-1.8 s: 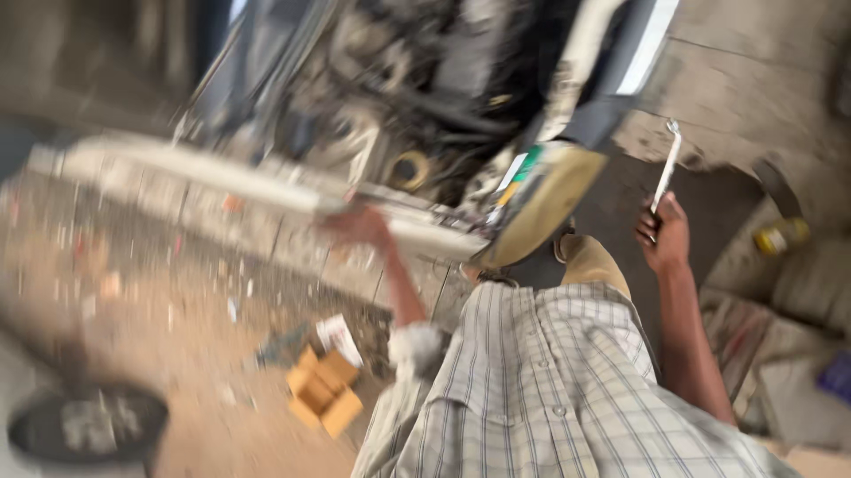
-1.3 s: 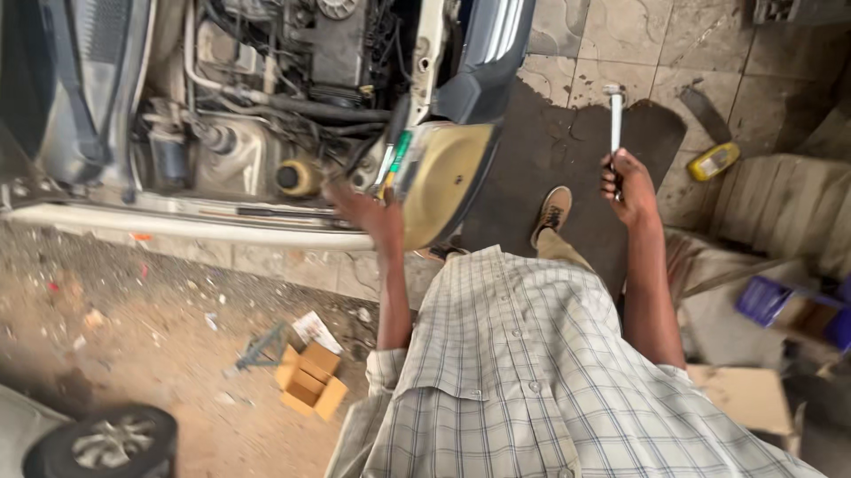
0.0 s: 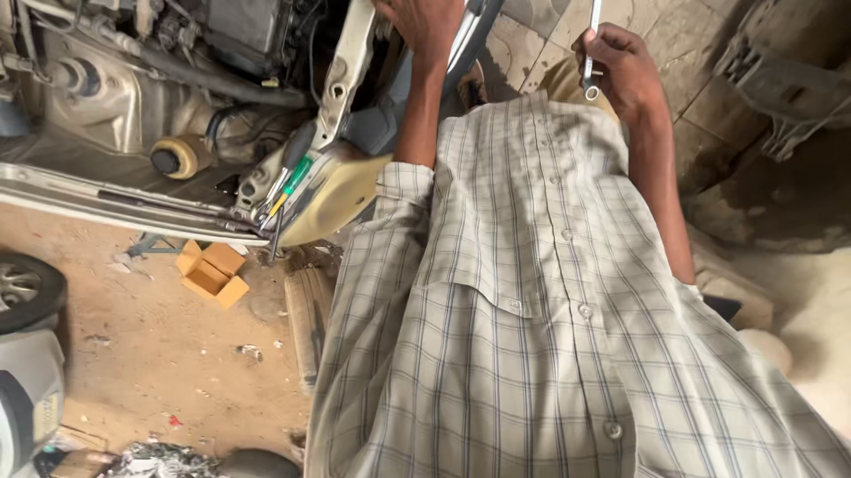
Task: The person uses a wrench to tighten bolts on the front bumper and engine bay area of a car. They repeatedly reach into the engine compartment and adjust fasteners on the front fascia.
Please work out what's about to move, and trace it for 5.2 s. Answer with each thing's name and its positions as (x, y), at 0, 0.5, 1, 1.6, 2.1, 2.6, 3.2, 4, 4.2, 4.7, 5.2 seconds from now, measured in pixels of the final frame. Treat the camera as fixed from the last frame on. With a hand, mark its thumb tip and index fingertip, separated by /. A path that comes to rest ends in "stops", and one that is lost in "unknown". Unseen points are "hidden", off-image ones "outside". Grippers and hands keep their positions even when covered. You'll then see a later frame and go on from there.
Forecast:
silver offset ring wrench: (593, 27) outside outside outside outside outside outside outside outside outside outside
right hand: (589, 43)/(584, 56) outside outside outside outside outside outside outside outside outside outside

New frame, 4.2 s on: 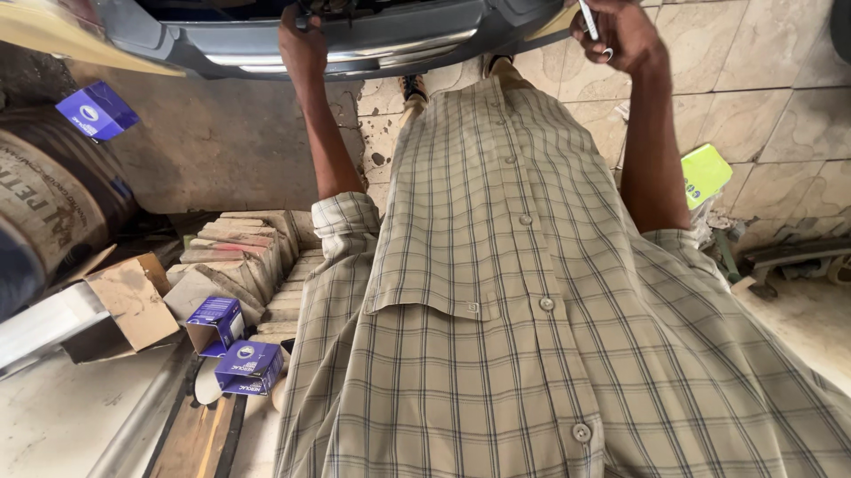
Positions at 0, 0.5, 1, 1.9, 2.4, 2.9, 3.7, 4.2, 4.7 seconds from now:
silver offset ring wrench: (586, 13) (568, 14) outside outside outside outside (637, 57) (616, 14) (609, 11)
left hand: (314, 16)/(297, 3) (314, 13)/(298, 3) outside (324, 11)/outside outside (542, 23)/(548, 14) (593, 5)/(605, 8) outside outside
right hand: outside/(576, 16) outside/(561, 13) outside/(562, 7) outside/(535, 11) (617, 9)/(614, 8) outside (628, 83)/(647, 20) (625, 56)/(612, 38) (614, 48)/(597, 43)

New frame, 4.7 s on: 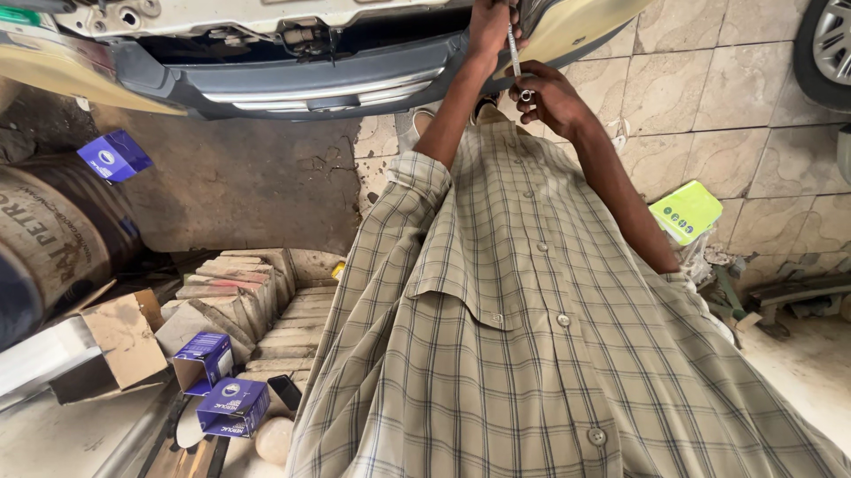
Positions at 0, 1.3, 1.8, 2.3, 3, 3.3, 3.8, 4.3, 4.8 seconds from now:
silver offset ring wrench: (513, 48) (541, 49) (529, 40) (532, 33) (515, 49) (524, 33) outside outside outside
right hand: (521, 79)/(509, 76) (555, 72)/(550, 90) (540, 63)/(537, 81) (548, 58)/(540, 68) (525, 72)/(513, 82) (535, 57)/(527, 65) (568, 7)/(562, 11) (539, 31)/(534, 46) outside/(566, 16)

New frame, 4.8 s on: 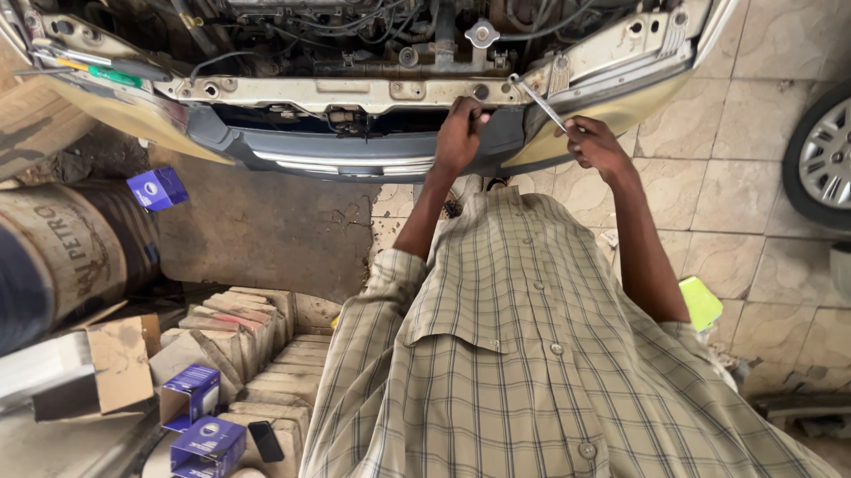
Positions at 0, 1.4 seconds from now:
silver offset ring wrench: (548, 110) (424, 110)
left hand: (484, 116)/(475, 114) (310, 127)/(297, 115)
right hand: (567, 125)/(560, 138) (419, 107)/(426, 68)

